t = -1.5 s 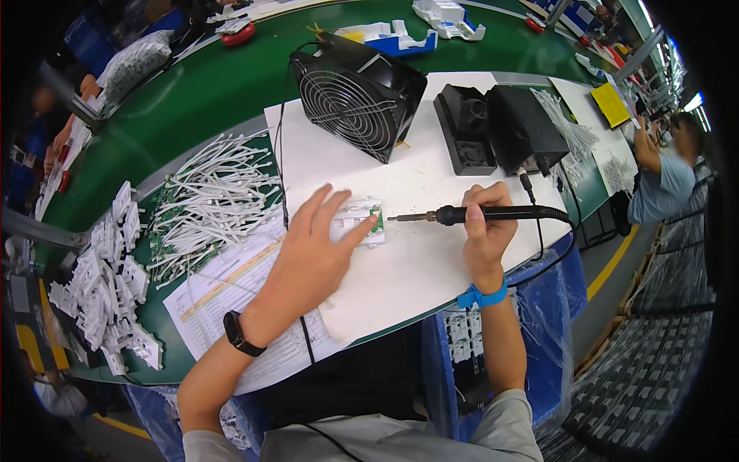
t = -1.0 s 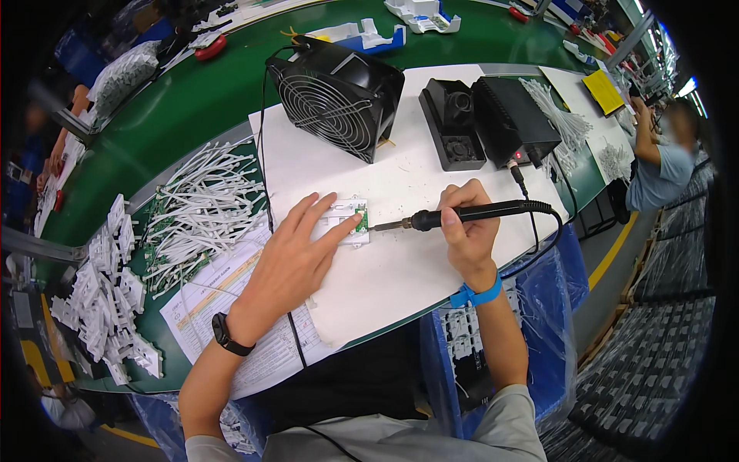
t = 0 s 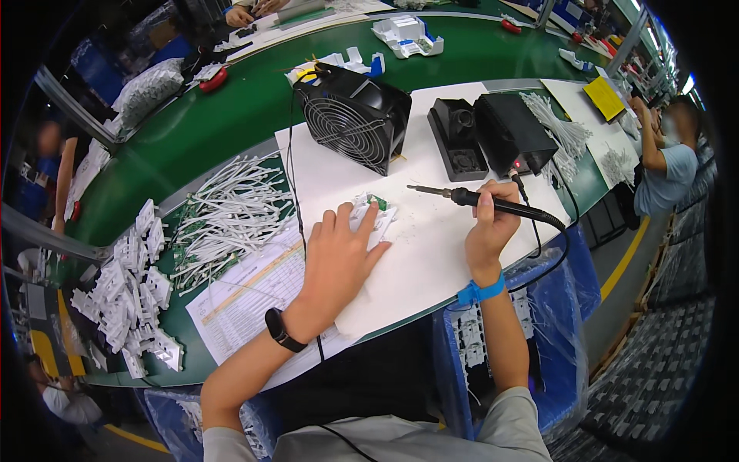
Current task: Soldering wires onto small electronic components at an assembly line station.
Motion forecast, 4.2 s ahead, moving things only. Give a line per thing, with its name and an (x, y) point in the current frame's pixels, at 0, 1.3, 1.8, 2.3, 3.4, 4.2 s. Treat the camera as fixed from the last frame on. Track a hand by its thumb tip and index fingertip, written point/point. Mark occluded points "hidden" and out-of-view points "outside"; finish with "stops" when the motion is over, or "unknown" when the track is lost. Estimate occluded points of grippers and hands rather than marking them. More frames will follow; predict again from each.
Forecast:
black soldering iron: (473, 199) (425, 210) (444, 203) (441, 207) (447, 208) (447, 206)
white plastic housing with wired green circuit board: (369, 217) (381, 218) stops
left hand: (380, 244)/(375, 210) (394, 253)/(382, 227) (394, 253)/(382, 227) (394, 253)/(382, 227) (399, 249)/(382, 228) (402, 249)/(384, 229)
right hand: (479, 192)/(483, 195) (430, 199)/(437, 202) (460, 192)/(463, 197) (454, 193)/(461, 198) (458, 193)/(466, 200) (462, 191)/(469, 201)

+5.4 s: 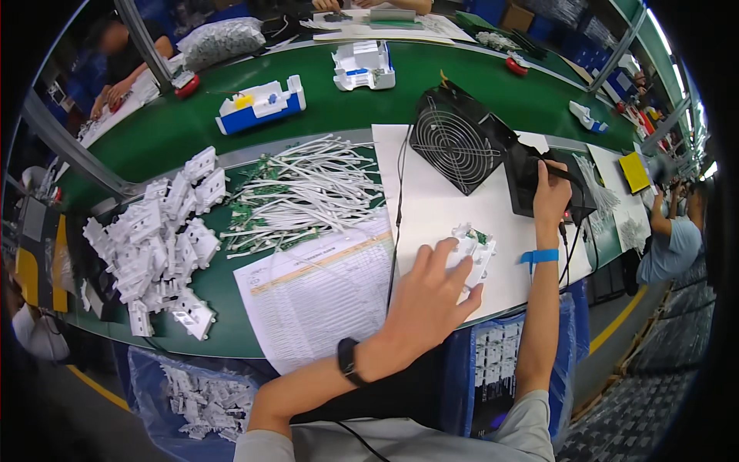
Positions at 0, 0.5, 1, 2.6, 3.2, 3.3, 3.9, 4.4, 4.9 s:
white plastic housing with wired green circuit board: (471, 253) (334, 107) (252, 125) (252, 125) (252, 125) (240, 127) (244, 121) (137, 178) (137, 178)
white plastic housing: (210, 189) (210, 189) hidden (208, 182) (186, 231) (186, 240) (194, 251) (195, 297) (227, 287)
left hand: (471, 285)/(467, 258) (337, 112)/(320, 105) (242, 162)/(235, 140) (206, 173)/(192, 187) (184, 218)/(175, 226) (185, 230)/(174, 238) (193, 244)/(190, 241) (189, 282)/(200, 272) (216, 267)/(234, 258)
right hand: (542, 163)/(545, 165) (508, 225)/(517, 232) (386, 282)/(394, 277) (278, 207)/(278, 203) (264, 139)/(271, 129) (265, 141)/(273, 134) (279, 109)/(280, 94) (276, 168)/(277, 163) (305, 166)/(304, 160)

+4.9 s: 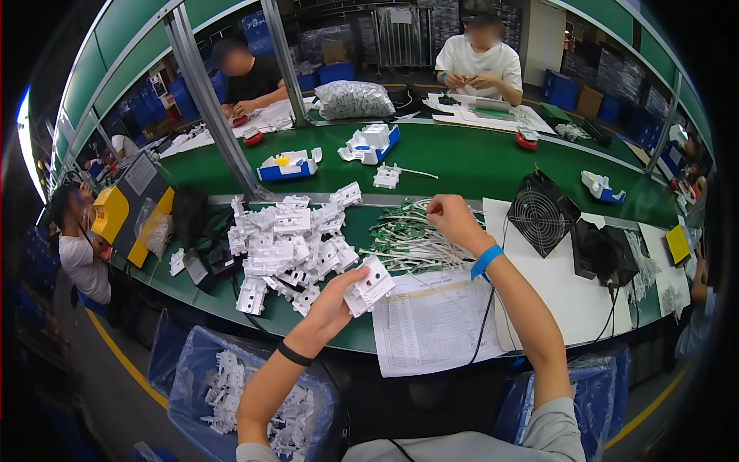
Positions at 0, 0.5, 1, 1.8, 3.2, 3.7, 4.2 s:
white plastic housing: (368, 286) (409, 253) (421, 241) (431, 282) (496, 235) (499, 300) (515, 300)
small green circuit board with white wire: (430, 211) (463, 178) (460, 189) (441, 257) (502, 228) (508, 291) (522, 301)
left hand: (362, 270)/(373, 269) (399, 244)/(405, 243) (405, 233)/(409, 232) (441, 255)/(453, 285) (501, 230)/(496, 235) (506, 293)/(502, 273) (518, 301)/(520, 284)
right hand: (432, 219)/(431, 214) (460, 177)/(461, 171) (462, 191)/(457, 187) (446, 259)/(446, 250) (495, 265)/(493, 259) (573, 260)/(585, 257) (611, 240)/(610, 243)

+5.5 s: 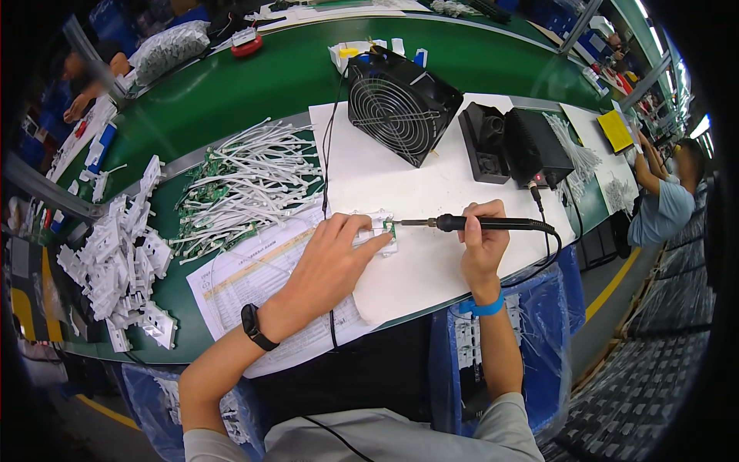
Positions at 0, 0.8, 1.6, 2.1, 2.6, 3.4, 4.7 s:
black soldering iron: (460, 223) (472, 226) (466, 237) (479, 210) (446, 208) (439, 210) (476, 212)
small green circuit board with white wire: (389, 229) (390, 230) (396, 228) (391, 209) (385, 205) stops
left hand: (364, 255)/(384, 237) (363, 257)/(385, 231) (360, 258)/(382, 231) (369, 251)/(371, 223) (386, 256)/(384, 226) stops
right hand: (465, 215)/(469, 216) (480, 219)/(484, 220) (470, 230)/(476, 229) (491, 207)/(492, 208) (448, 200)/(454, 204) (440, 205)/(447, 206) (490, 201)/(491, 210)

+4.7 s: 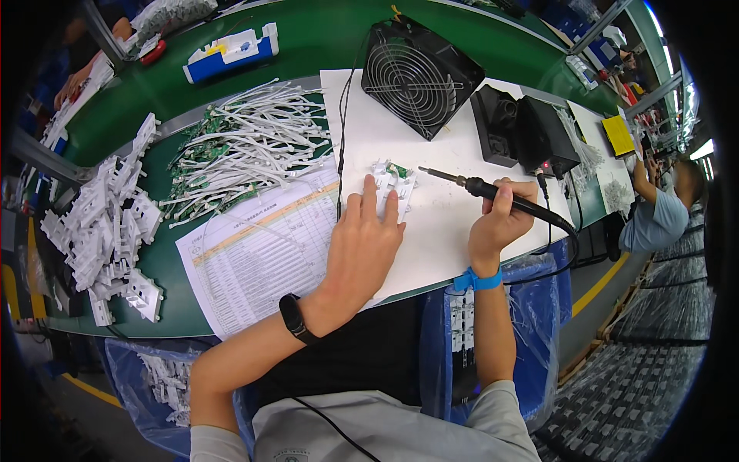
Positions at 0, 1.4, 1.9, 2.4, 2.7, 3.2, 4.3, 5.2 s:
black soldering iron: (487, 191) (521, 128) stops
white plastic housing: (391, 187) (106, 100) stops
white plastic housing: (146, 133) (146, 133) (157, 124) (129, 93) (158, 94) (174, 125) (171, 253) (205, 271)
small green circuit board with white wire: (398, 171) (196, 18) stops
small green circuit board with white wire: hidden hidden hidden (244, 191) (337, 133) (282, 162) (197, 216) (232, 232)
left hand: (396, 226)/(392, 192) (234, 79)/(218, 53) (169, 126)/(150, 118) (145, 85)/(129, 90) (143, 68)/(169, 77) (171, 76)/(212, 111) (156, 138)/(229, 236) (205, 163)/(270, 260)
right hand: (504, 180)/(502, 190) (520, 129)/(520, 125) (297, 225)/(290, 212) (250, 200)/(253, 189) (339, 124)/(335, 119) (283, 153)/(281, 143) (203, 231)/(188, 199) (232, 261)/(248, 239)

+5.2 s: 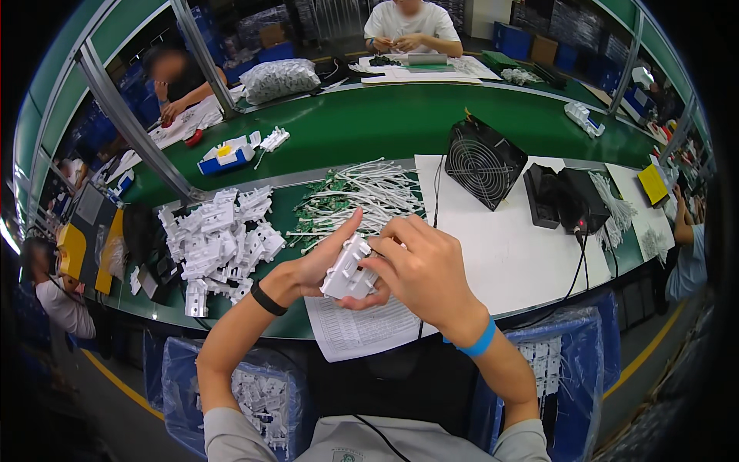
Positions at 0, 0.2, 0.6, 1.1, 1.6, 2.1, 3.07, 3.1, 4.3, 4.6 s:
black soldering iron: (562, 196) (562, 196) (562, 196) (562, 196) (562, 196) (557, 189) (562, 236) (559, 236) (535, 241) (536, 243)
white plastic housing: (350, 269) (347, 273) (348, 279) (406, 238) (495, 211) (485, 261) (488, 245) stops
small green circuit board with white wire: (372, 249) (369, 253) (368, 266) (422, 236) (491, 205) (490, 259) (490, 245) stops
left hand: (351, 206)/(388, 275) (352, 207)/(379, 294) (362, 222)/(381, 303) (413, 236)/(405, 235) (489, 210)/(484, 212) (479, 261)/(480, 238) (476, 271)/(489, 252) (475, 270)/(489, 252) stops
right hand: (366, 269)/(383, 255) (363, 270)/(373, 250) (372, 273)/(368, 257) (432, 231)/(427, 230) (473, 240)/(477, 236) (548, 189)/(554, 185) (566, 227)/(567, 228) (565, 227)/(565, 227) (538, 231)/(538, 233) (538, 234)/(539, 237)

